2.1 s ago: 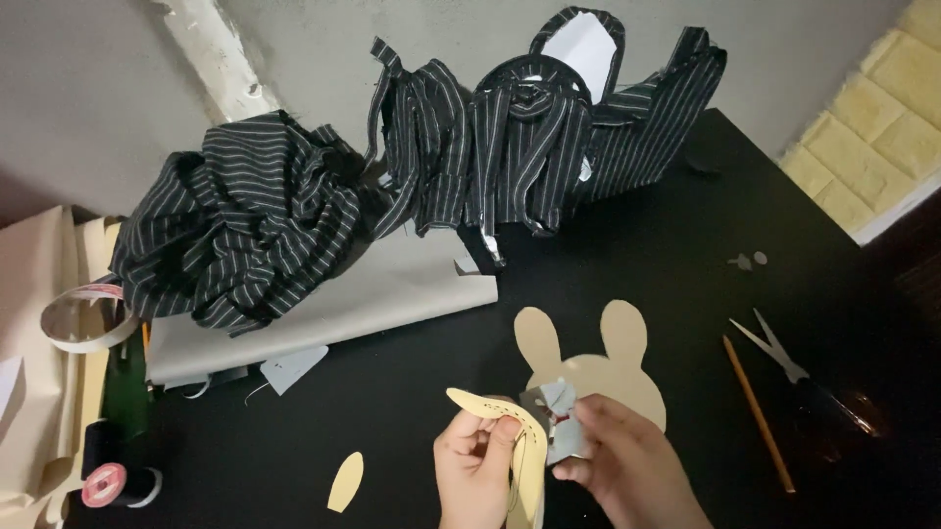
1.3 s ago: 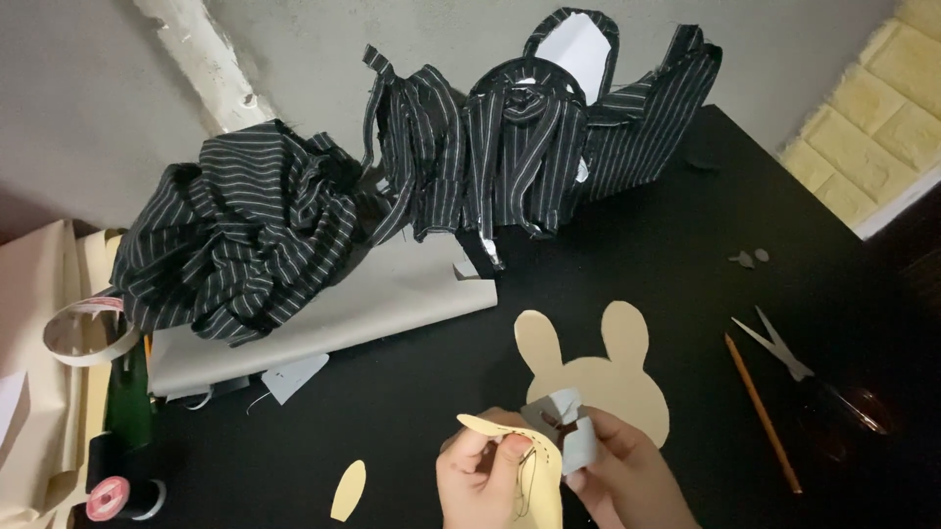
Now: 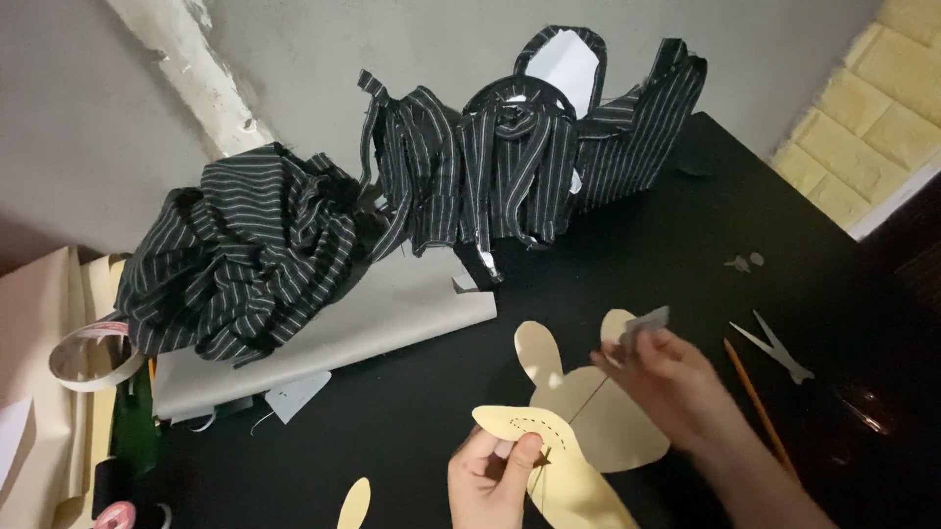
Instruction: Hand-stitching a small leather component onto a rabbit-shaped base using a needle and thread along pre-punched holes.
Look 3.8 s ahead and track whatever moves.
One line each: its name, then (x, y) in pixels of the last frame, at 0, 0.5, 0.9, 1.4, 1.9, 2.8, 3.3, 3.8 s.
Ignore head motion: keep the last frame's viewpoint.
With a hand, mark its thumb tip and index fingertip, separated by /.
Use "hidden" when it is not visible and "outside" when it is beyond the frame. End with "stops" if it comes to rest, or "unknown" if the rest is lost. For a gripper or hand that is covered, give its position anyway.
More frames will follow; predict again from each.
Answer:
yellow leather rabbit piece with stitched ear: (566, 478) (555, 451) (547, 436) (549, 439) (553, 475) (539, 473) (533, 447) (543, 443)
grey leather scrap with Y-shaped cutout: (643, 328) (712, 311) (747, 304) (687, 352) stops
sewing needle with black thread: (617, 360) (685, 342) (723, 337) (625, 381) (606, 368) hidden hidden (603, 390)
left hand: (534, 433)/(533, 445) (502, 412)/(513, 411) (488, 407)/(501, 412) (490, 409)/(499, 407) (517, 436)/(522, 415) (539, 444)/(532, 458) (483, 409)/(532, 429) (517, 416)/(532, 417)
right hand: (635, 340)/(624, 340) (709, 317)/(702, 315) (741, 315)/(735, 314) (641, 382)/(631, 384) (632, 336)/(619, 323) (535, 449)/(527, 438) (548, 426)/(580, 422) (639, 388)/(604, 400)

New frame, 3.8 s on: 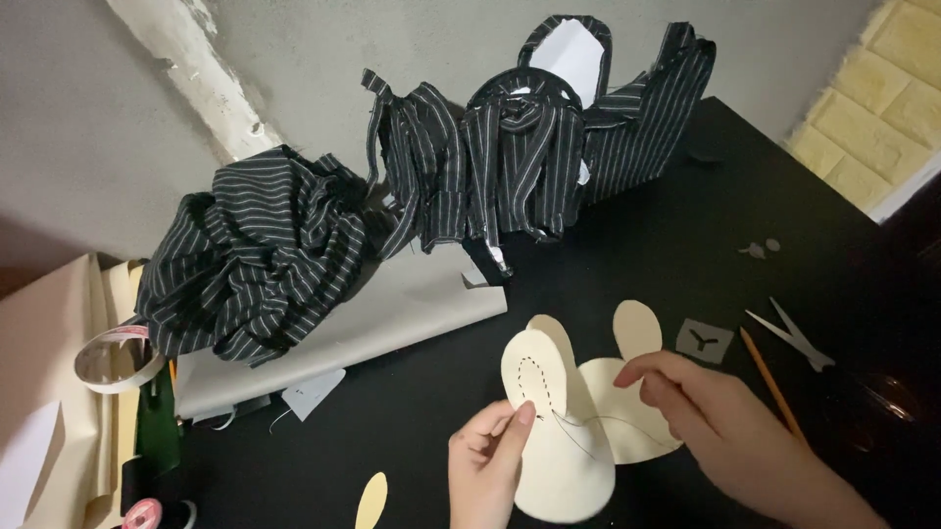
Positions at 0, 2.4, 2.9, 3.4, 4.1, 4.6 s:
yellow leather rabbit piece with stitched ear: (557, 436) (577, 455) (576, 460) (592, 445) (597, 440) (582, 444)
left hand: (531, 410)/(546, 411) (569, 486)/(583, 471) (547, 462)/(552, 458) (544, 442)/(555, 444) (549, 441)/(564, 448) (539, 441)/(557, 455)

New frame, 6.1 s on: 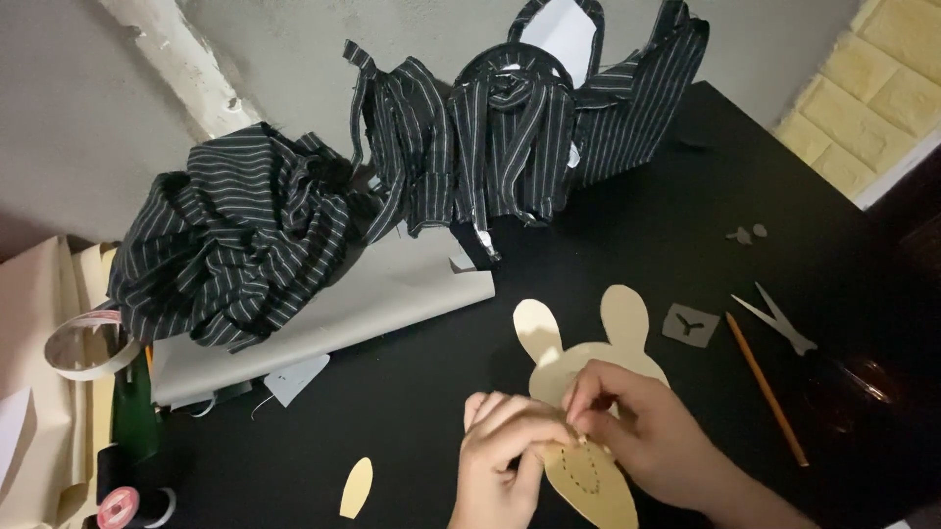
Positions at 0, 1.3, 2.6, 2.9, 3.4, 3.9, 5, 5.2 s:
yellow leather rabbit piece with stitched ear: (584, 467) (591, 468) (539, 443) (556, 452) (557, 435) (545, 424) (547, 434) (549, 433)
sewing needle with black thread: (573, 433) (717, 315) hidden hidden (644, 359) (594, 422) (569, 421) (569, 420)
left hand: (548, 423)/(573, 441) (564, 443)/(565, 427) (552, 426)/(506, 370) (511, 404)/(538, 394) (531, 402)/(551, 416) (541, 409)/(555, 399) (548, 417)/(553, 404) (547, 417)/(551, 397)
right hand: (571, 414)/(574, 426) (737, 294)/(756, 284) (547, 442)/(607, 413) (552, 420)/(617, 402) (642, 364)/(640, 379) (616, 416)/(605, 423) (588, 449)/(582, 450) (588, 446)/(583, 449)

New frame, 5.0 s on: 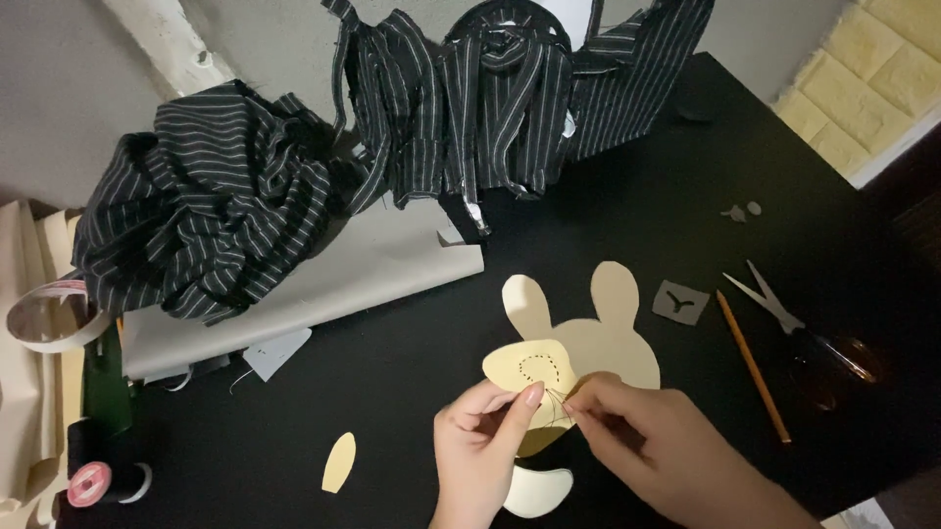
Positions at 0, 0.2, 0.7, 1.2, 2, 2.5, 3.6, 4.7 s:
yellow leather rabbit piece with stitched ear: (537, 411) (539, 411) (558, 424) (586, 400) (571, 373) (569, 369) (518, 385) (545, 444)
grey leather scrap with Y-shaped cutout: (679, 303) (679, 303) (679, 303) (679, 303) (679, 303) (679, 303) (673, 304) (578, 423)
left hand: (538, 395)/(543, 381) (537, 395)/(541, 374) (508, 403)/(542, 400) (564, 409)/(581, 395) (579, 394)/(592, 380) (570, 393)/(585, 373) (495, 381)/(506, 379) (564, 413)/(567, 429)
right hand: (577, 427)/(571, 428) (577, 424)/(572, 427) (561, 448)/(536, 409) (579, 416)/(575, 397) (590, 397)/(588, 381) (585, 402)/(587, 382) (678, 314)/(692, 294) (587, 439)/(571, 415)

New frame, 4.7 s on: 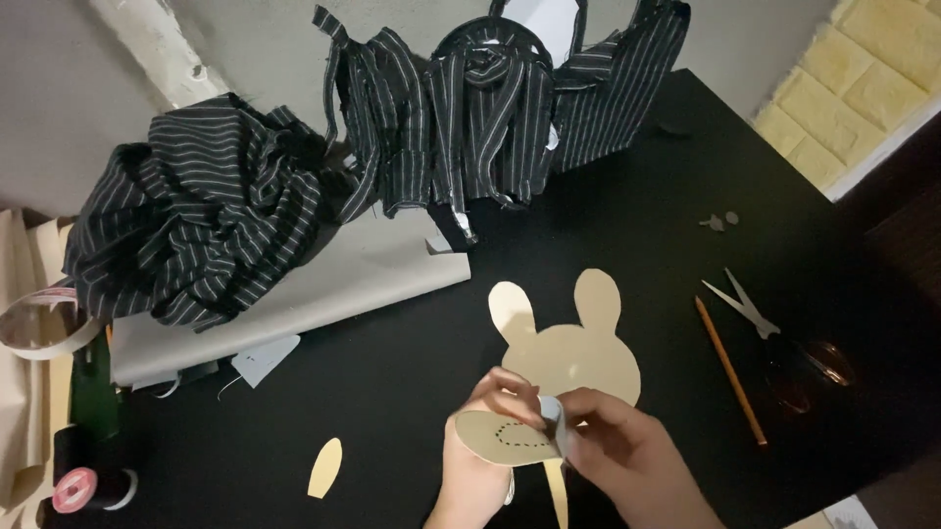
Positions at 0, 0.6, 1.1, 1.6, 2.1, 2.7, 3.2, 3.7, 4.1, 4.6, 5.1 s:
yellow leather rabbit piece with stitched ear: (522, 442) (551, 443) (547, 439) (541, 432) (543, 433) (552, 463) (567, 469) (568, 449) stops
grey leather scrap with Y-shaped cutout: (554, 422) (591, 378) (577, 397) (598, 397) (582, 384) (586, 419) (569, 428) (582, 434) (581, 425) (584, 413) (601, 391)
left hand: (541, 412)/(543, 427) (558, 422)/(556, 435) (550, 416)/(549, 426) (542, 410)/(545, 425) (540, 413)/(545, 425) (549, 418)/(555, 419) (554, 409)/(567, 430) (542, 408)/(563, 429) (545, 415)/(565, 428) (545, 421)/(566, 430) (548, 409)/(557, 421)
right hand: (565, 438)/(550, 415) (596, 390)/(581, 382) (587, 401)/(569, 395) (593, 397)/(579, 368) (592, 396)/(582, 382) (606, 379)/(584, 413) (570, 433)/(560, 424) (574, 419)/(573, 413) (577, 412)/(572, 411) (581, 388)/(574, 389) (580, 398)/(568, 380)

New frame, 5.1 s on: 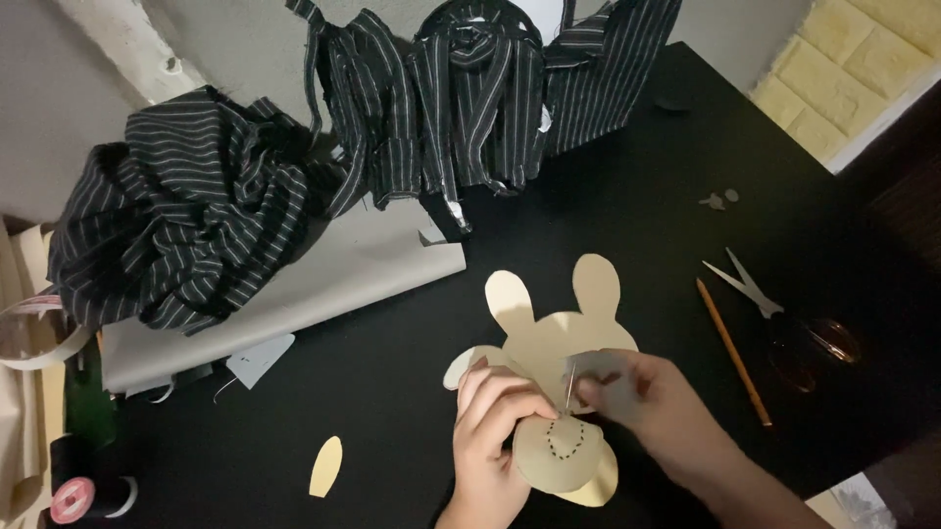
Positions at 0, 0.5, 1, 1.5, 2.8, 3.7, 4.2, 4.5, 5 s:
yellow leather rabbit piece with stitched ear: (560, 448) (560, 456) (556, 455) (568, 465) (534, 431) (526, 428) (546, 396) (541, 390) (536, 420)
grey leather scrap with Y-shaped cutout: (600, 382) (576, 397) (576, 402) (559, 406) (560, 387) (529, 373) (574, 284) (614, 278) (740, 227)
sewing needle with black thread: (569, 391) (564, 383) (558, 375) hidden hidden hidden (560, 316) (588, 314) (698, 254)
left hand: (545, 404)/(554, 417) (543, 405)/(550, 416) (539, 405)/(549, 417) (535, 406)/(556, 426) (529, 401)/(529, 401) (499, 387)/(509, 395) (516, 388)/(518, 375) (510, 390)/(511, 374) (513, 394)/(515, 385)
right hand: (578, 389)/(566, 371) (589, 424)/(558, 395) (597, 407)/(555, 396) (571, 423)/(552, 395) (552, 375)/(552, 375) (515, 364)/(539, 369) (576, 271)/(575, 280) (610, 279)/(620, 277) (726, 215)/(734, 232)

